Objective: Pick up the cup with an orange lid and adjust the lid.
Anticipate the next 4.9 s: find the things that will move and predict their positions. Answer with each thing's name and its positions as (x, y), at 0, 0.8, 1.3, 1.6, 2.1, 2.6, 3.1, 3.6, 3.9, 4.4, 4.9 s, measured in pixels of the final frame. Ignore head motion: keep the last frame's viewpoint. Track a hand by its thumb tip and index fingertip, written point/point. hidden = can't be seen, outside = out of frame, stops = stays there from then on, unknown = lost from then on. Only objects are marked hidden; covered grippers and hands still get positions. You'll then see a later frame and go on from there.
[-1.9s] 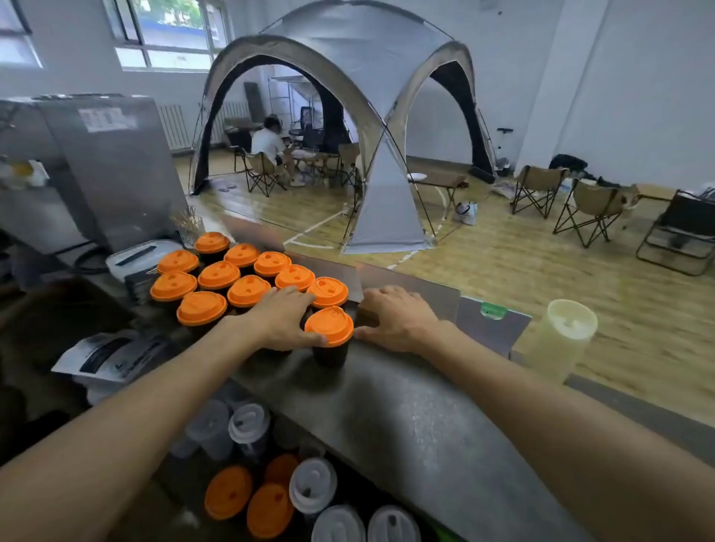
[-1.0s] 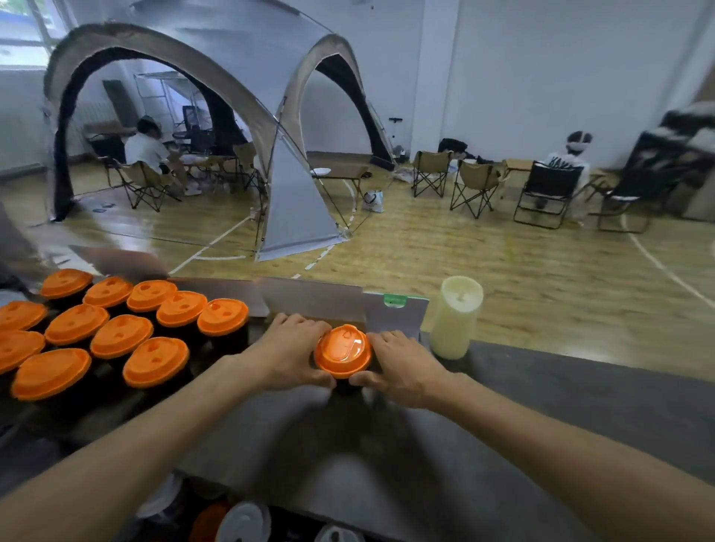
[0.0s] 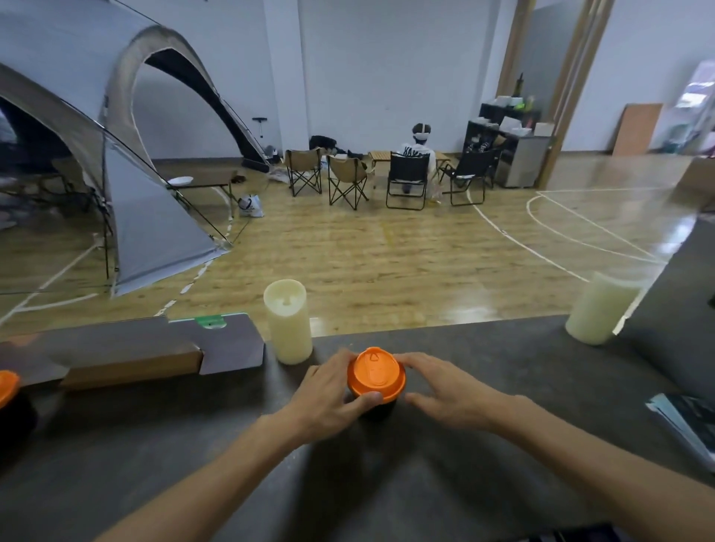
black cup with orange lid: (377, 382) (377, 383) (377, 382) (377, 383) (377, 383) (373, 387) (373, 387) (375, 387) (434, 364) (533, 315) (535, 318)
left hand: (385, 392)/(367, 362) (380, 394)/(362, 355) (381, 410)/(362, 352) (378, 414)/(365, 352) (385, 399)/(362, 353) (352, 363)/(354, 365) (373, 346)/(358, 359) (372, 409)/(365, 356) (436, 386)/(422, 343) (541, 325)/(519, 302) (545, 330)/(520, 303)
right hand: (401, 395)/(388, 357) (381, 350)/(378, 355) (386, 396)/(378, 347) (374, 399)/(381, 343) (388, 402)/(384, 344) (385, 402)/(375, 344) (382, 402)/(374, 343) (386, 407)/(384, 345) (452, 385)/(438, 335) (557, 326)/(543, 298) (565, 329)/(550, 302)

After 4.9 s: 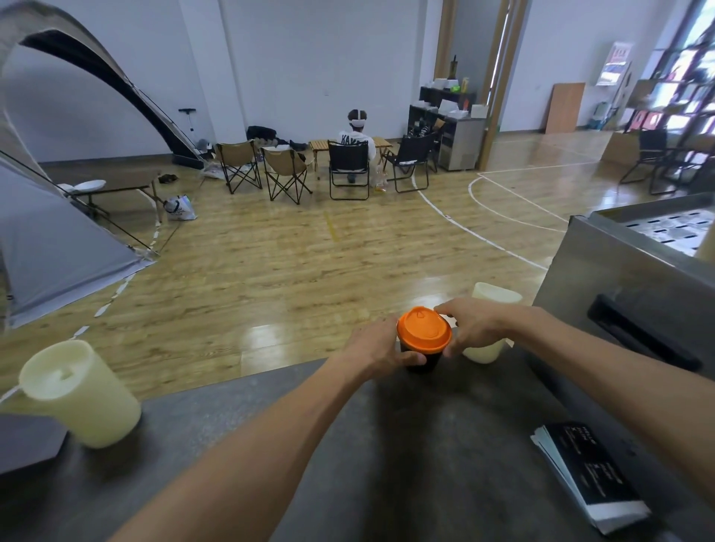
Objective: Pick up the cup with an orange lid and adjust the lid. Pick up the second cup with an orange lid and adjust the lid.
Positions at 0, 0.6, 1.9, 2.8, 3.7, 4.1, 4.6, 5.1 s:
black cup with orange lid: (423, 338) (402, 350) stops
black cup with orange lid: hidden hidden outside (48, 500) (166, 464) (164, 461) (159, 465) (154, 468)
left hand: (424, 359)/(403, 324) (220, 402)/(202, 345) outside (109, 495)/(130, 415) (189, 469)/(190, 395) stops
right hand: (443, 357)/(433, 320) (237, 392)/(229, 329) outside (115, 504)/(162, 442) (237, 412)/(243, 415) (197, 394)/(221, 408) (223, 415)/(202, 405) (188, 484)/(205, 400)

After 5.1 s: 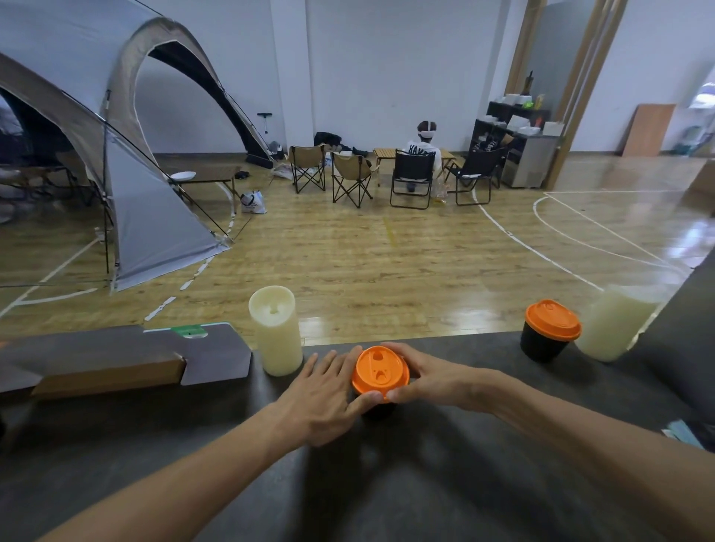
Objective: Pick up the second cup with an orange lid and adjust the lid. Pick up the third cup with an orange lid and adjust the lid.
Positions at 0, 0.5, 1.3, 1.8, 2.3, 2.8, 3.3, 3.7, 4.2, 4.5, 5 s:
black cup with orange lid: (380, 380) (380, 380) (378, 382) (404, 369) (495, 326) stops
black cup with orange lid: outside outside outside outside outside outside outside outside outside outside (286, 398)
left hand: (382, 394)/(361, 344) (381, 386)/(367, 348) (368, 342)/(355, 358) (413, 401)/(403, 345) (503, 346)/(483, 309) (504, 353)/(475, 305) (340, 380)/(332, 353) outside outside outside (289, 430)/(290, 372)
right hand: (383, 403)/(376, 347) (388, 393)/(394, 340) (389, 394)/(388, 342) (410, 393)/(412, 342) (505, 342)/(501, 300) (508, 344)/(504, 300) (342, 376)/(341, 338) outside/(32, 414) outside outside/(13, 398) (293, 420)/(304, 370)

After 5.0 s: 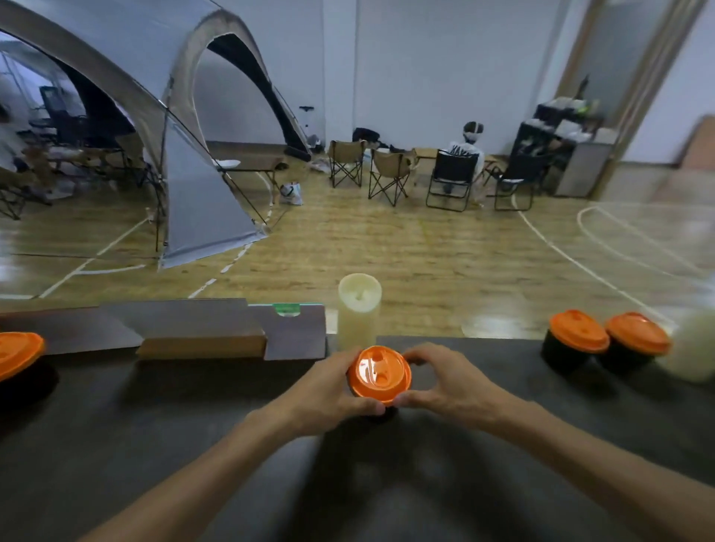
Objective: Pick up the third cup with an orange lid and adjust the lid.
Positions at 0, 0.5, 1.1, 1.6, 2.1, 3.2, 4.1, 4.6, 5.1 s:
black cup with orange lid: (380, 381) (423, 388) (423, 389) (424, 388) (423, 386) (419, 390) (473, 364) (520, 335) (524, 333)
left hand: (388, 411)/(383, 357) (431, 405)/(412, 351) (432, 404)/(415, 347) (427, 402)/(410, 350) (428, 401)/(409, 350) (414, 349)/(403, 363) (491, 396)/(470, 344) (531, 358)/(500, 326) (531, 358)/(493, 307)
right hand: (391, 402)/(394, 356) (436, 401)/(435, 373) (410, 348)/(438, 359) (435, 379)/(415, 353) (425, 410)/(414, 351) (429, 408)/(424, 343) (482, 393)/(471, 332) (531, 358)/(520, 309) (533, 355)/(525, 303)

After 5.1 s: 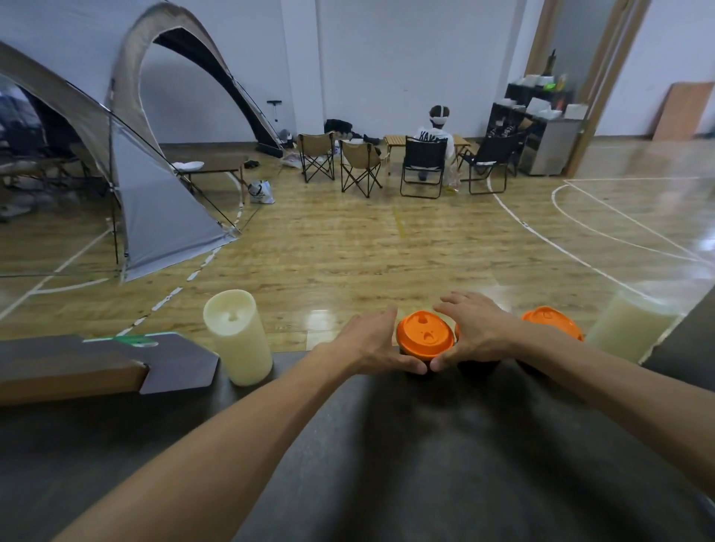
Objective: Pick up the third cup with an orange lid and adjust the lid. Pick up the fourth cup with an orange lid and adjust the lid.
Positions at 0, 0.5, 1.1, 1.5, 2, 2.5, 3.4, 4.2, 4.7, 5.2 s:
black cup with orange lid: hidden outside outside outside outside outside (300, 448) (304, 446) (302, 444) (309, 440)
left hand: (426, 370)/(397, 312) (161, 440)/(154, 359) outside outside outside (67, 513)/(88, 416) (322, 465)/(313, 385) (318, 467)/(310, 386) (320, 467)/(311, 383) (314, 450)/(309, 382)
right hand: (428, 367)/(432, 304) (177, 434)/(185, 357) outside outside outside (75, 494)/(83, 420) (335, 401)/(330, 402) (331, 463)/(328, 390) (305, 472)/(327, 379) (321, 462)/(331, 375)

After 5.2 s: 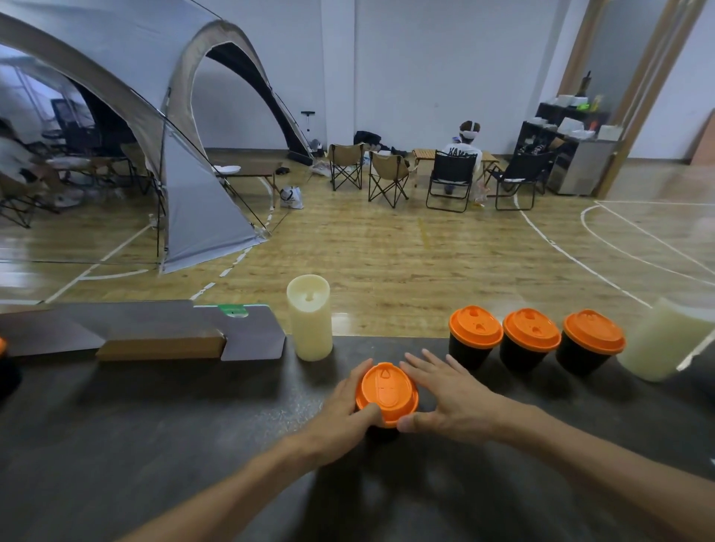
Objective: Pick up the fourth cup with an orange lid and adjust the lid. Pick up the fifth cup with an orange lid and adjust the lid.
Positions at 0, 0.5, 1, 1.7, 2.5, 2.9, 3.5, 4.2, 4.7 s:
black cup with orange lid: (387, 400) (386, 401) (385, 400) (404, 341) (414, 335) stops
black cup with orange lid: outside outside outside outside outside outside outside outside (261, 385)
left hand: (387, 411)/(377, 358) (371, 367)/(376, 372) (367, 361)/(379, 364) (409, 346)/(390, 323) (402, 342)/(389, 295) (210, 384)/(212, 341) outside outside (261, 415)/(260, 355)
right hand: (393, 422)/(396, 353) (395, 421)/(394, 357) (392, 419)/(396, 355) (410, 351)/(413, 312) (410, 336)/(408, 291) (227, 379)/(226, 332) outside outside (268, 409)/(281, 371)

